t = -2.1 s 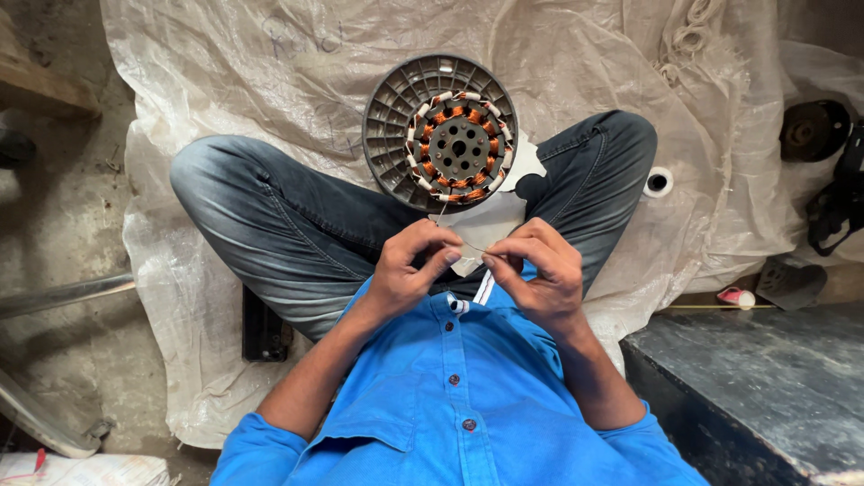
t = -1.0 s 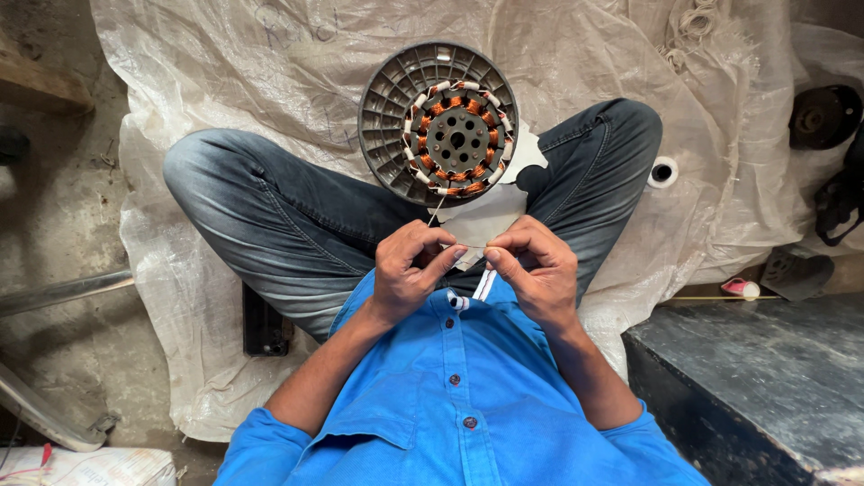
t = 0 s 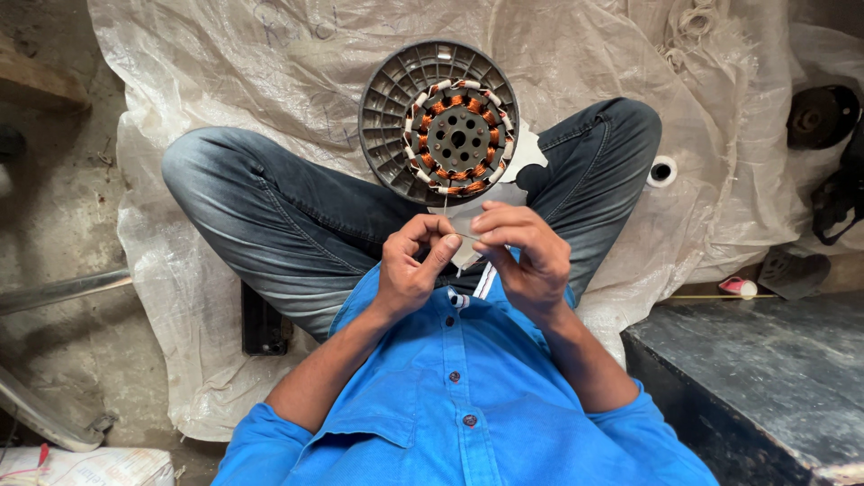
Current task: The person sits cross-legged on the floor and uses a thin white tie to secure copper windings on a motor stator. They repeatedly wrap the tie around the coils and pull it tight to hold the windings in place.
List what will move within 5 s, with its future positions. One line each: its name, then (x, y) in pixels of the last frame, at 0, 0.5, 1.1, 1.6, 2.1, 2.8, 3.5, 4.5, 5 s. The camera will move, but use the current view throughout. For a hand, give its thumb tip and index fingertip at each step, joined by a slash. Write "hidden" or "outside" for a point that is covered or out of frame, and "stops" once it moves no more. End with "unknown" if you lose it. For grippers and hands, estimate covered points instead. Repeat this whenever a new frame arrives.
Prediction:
thin white tie string: (445, 211) (436, 211) (435, 207) (430, 199) (437, 211) (429, 228) (428, 204) (444, 216) (439, 223)
left hand: (455, 240)/(453, 237) (443, 241)/(441, 237) (442, 239)/(438, 233) (443, 210)/(447, 194) (441, 212)/(438, 194) (437, 214)/(429, 210) (426, 220)/(417, 212) (437, 256)/(437, 243) (432, 273)/(429, 263)
right hand: (474, 246)/(487, 239) (466, 180)/(477, 176) (460, 174)/(467, 169) (449, 177)/(455, 164) (454, 160)/(461, 153) (445, 198)/(447, 179) (448, 216)/(450, 208) (464, 212)/(466, 198) (453, 197)/(462, 179)

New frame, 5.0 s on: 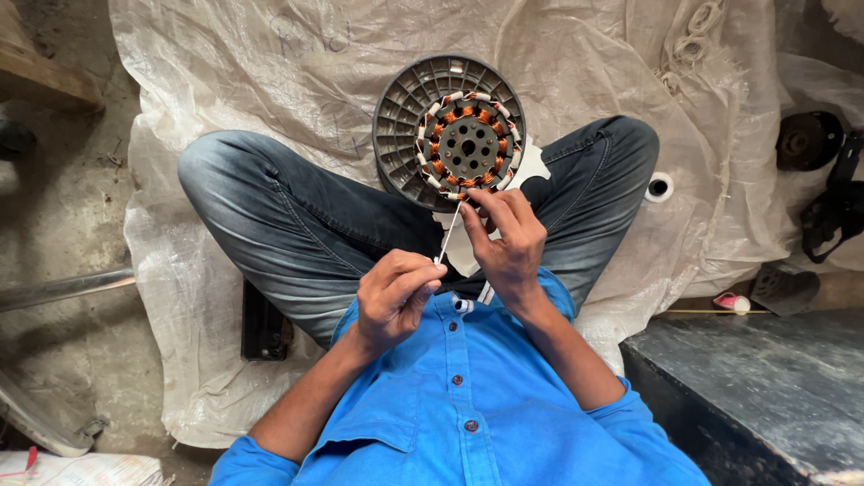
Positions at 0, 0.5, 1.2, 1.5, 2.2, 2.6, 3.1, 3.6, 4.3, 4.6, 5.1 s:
thin white tie string: (450, 231) (450, 201) (453, 202) (452, 204) (444, 212) (437, 209) (465, 206) (465, 204) (436, 207) (453, 221) (453, 209)
left hand: (441, 279)/(439, 269) (425, 223)/(425, 208) (437, 215)/(441, 197) (426, 199)/(444, 181) (428, 201)/(434, 187) (423, 200)/(423, 188) (458, 213)/(472, 191) (459, 207)/(457, 191) (423, 225)/(426, 199) (466, 273)/(462, 260) (408, 206)/(416, 194)
right hand: (462, 207)/(472, 190) (466, 205)/(470, 196) (465, 207)/(470, 194) (467, 203)/(469, 192) (457, 206)/(461, 190) (461, 207)/(467, 192) (471, 211)/(486, 198) (469, 211)/(482, 197) (468, 209)/(480, 197) (460, 218)/(464, 210) (456, 233)/(446, 227)

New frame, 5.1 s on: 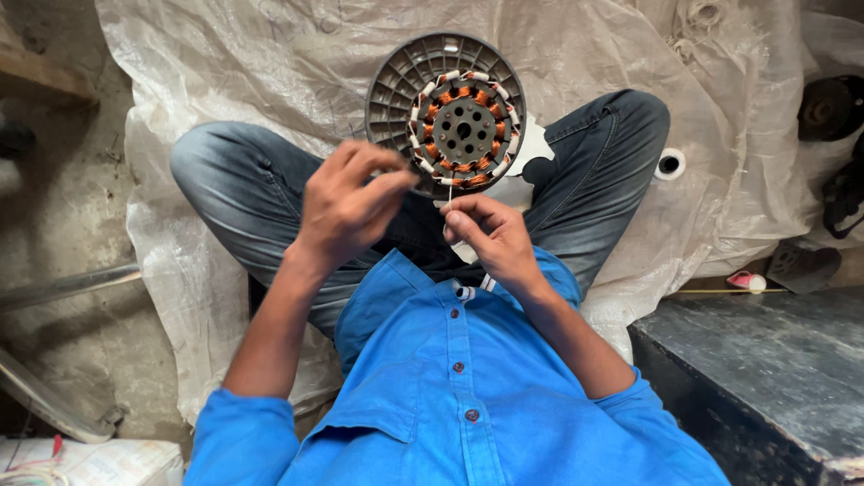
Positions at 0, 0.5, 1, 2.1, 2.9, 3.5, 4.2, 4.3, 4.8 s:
thin white tie string: (450, 194) (452, 200) (456, 184) (460, 213) (447, 226) (451, 194) stops
left hand: (401, 192)/(408, 180) (449, 198)/(446, 181) (447, 189)/(445, 172) (457, 194)/(446, 174) (454, 186)/(453, 176) (453, 253)/(469, 236) (471, 243)/(476, 229) (471, 240)/(475, 226) (456, 244)/(462, 241)
right hand: (453, 219)/(443, 213) (460, 220)/(449, 215) (470, 200)/(464, 199) (496, 267)/(491, 278) (449, 277)/(448, 283) (459, 305)/(466, 290) (558, 204)/(565, 173) (565, 196)/(568, 174) (479, 233)/(485, 223)

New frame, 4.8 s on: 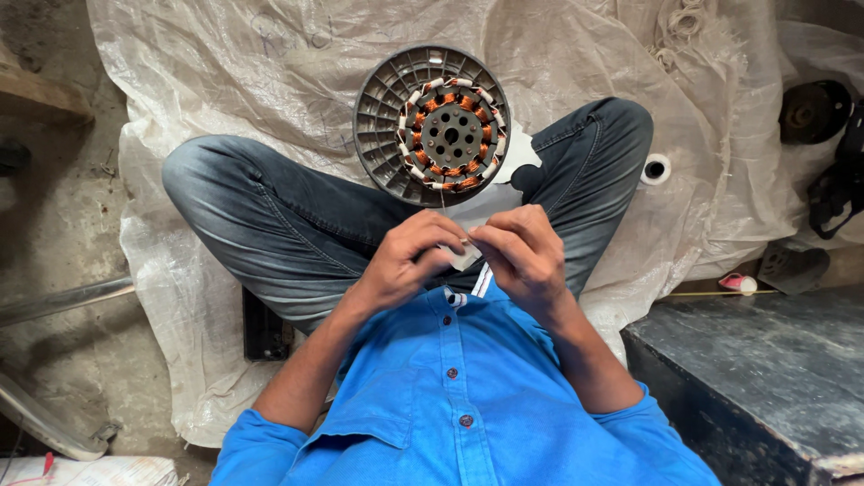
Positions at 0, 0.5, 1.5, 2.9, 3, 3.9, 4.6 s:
thin white tie string: (443, 203) (440, 205) (441, 204) (437, 192) (437, 195) (422, 202) (436, 206)
left hand: (450, 251)/(456, 247) (454, 251)/(455, 252) (454, 244)/(458, 238) (437, 206)/(442, 191) (440, 212)/(447, 195) (444, 234)/(439, 224) (418, 219)/(428, 208)
right hand: (473, 239)/(479, 229) (468, 247)/(468, 236) (477, 209)/(489, 204) (447, 169)/(451, 155) (447, 169)/(452, 156) (447, 206)/(436, 193) (442, 216)/(445, 207)

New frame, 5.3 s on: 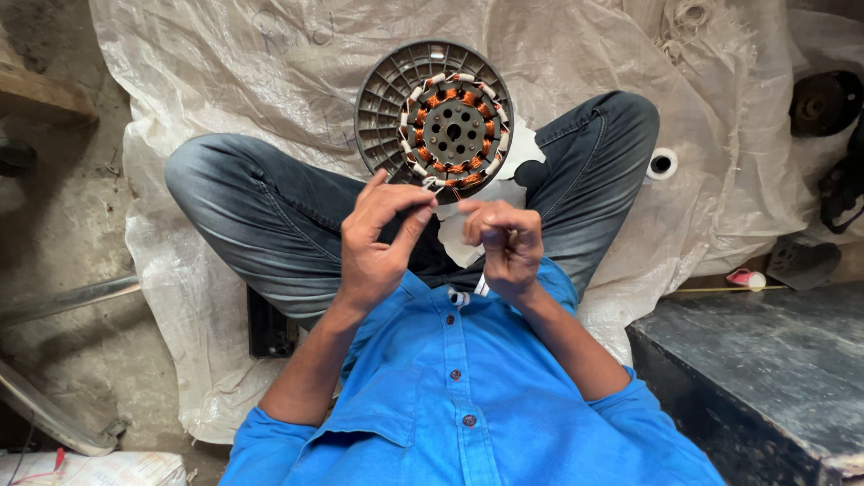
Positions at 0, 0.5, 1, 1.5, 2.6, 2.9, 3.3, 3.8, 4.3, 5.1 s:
thin white tie string: (447, 196) (448, 195) (463, 174) (446, 220) (455, 206) (452, 202) (456, 207) (466, 232) (447, 197) (447, 202)
left hand: (427, 211)/(429, 201) (446, 187)/(446, 168) (446, 193)/(441, 180) (447, 188)/(438, 180) (448, 196)/(444, 180) (446, 196)/(444, 180) (449, 194)/(451, 178) (439, 230)/(448, 219) (477, 265)/(476, 239) (465, 253)/(466, 240)
right hand: (476, 224)/(485, 214) (444, 199)/(451, 186) (449, 197)/(452, 185) (441, 248)/(434, 237) (454, 244)/(460, 252) (441, 248)/(452, 253) (437, 261)/(437, 254) (512, 261)/(507, 255) (511, 259)/(513, 249) (489, 244)/(499, 233)

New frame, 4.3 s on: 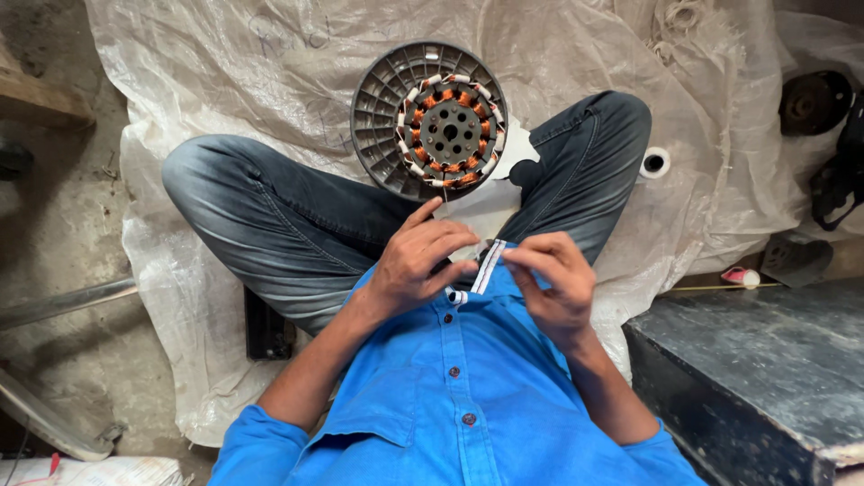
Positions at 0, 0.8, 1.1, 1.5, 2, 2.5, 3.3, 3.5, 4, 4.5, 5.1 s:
thin white tie string: (444, 197) (444, 202) (446, 203) (449, 202) (441, 196) (428, 198) (441, 182) (441, 180) (443, 193) (438, 198) (455, 218)
left hand: (475, 264)/(473, 238) (462, 253)/(463, 240) (462, 252)/(462, 249) (456, 250)/(459, 248) (455, 242)/(459, 224) (437, 232)/(438, 217) (444, 197)/(448, 183) (446, 197)/(452, 186) (436, 214)/(442, 214) (437, 214)/(444, 211) (442, 204)/(445, 183)
right hand: (508, 258)/(509, 248) (486, 243)/(495, 232) (477, 245)/(486, 232) (484, 242)/(490, 231) (462, 169)/(467, 162) (457, 164)/(463, 160) (450, 175)/(453, 161) (451, 177)/(454, 163) (449, 210)/(448, 197) (440, 214)/(446, 206) (474, 248)/(480, 241)

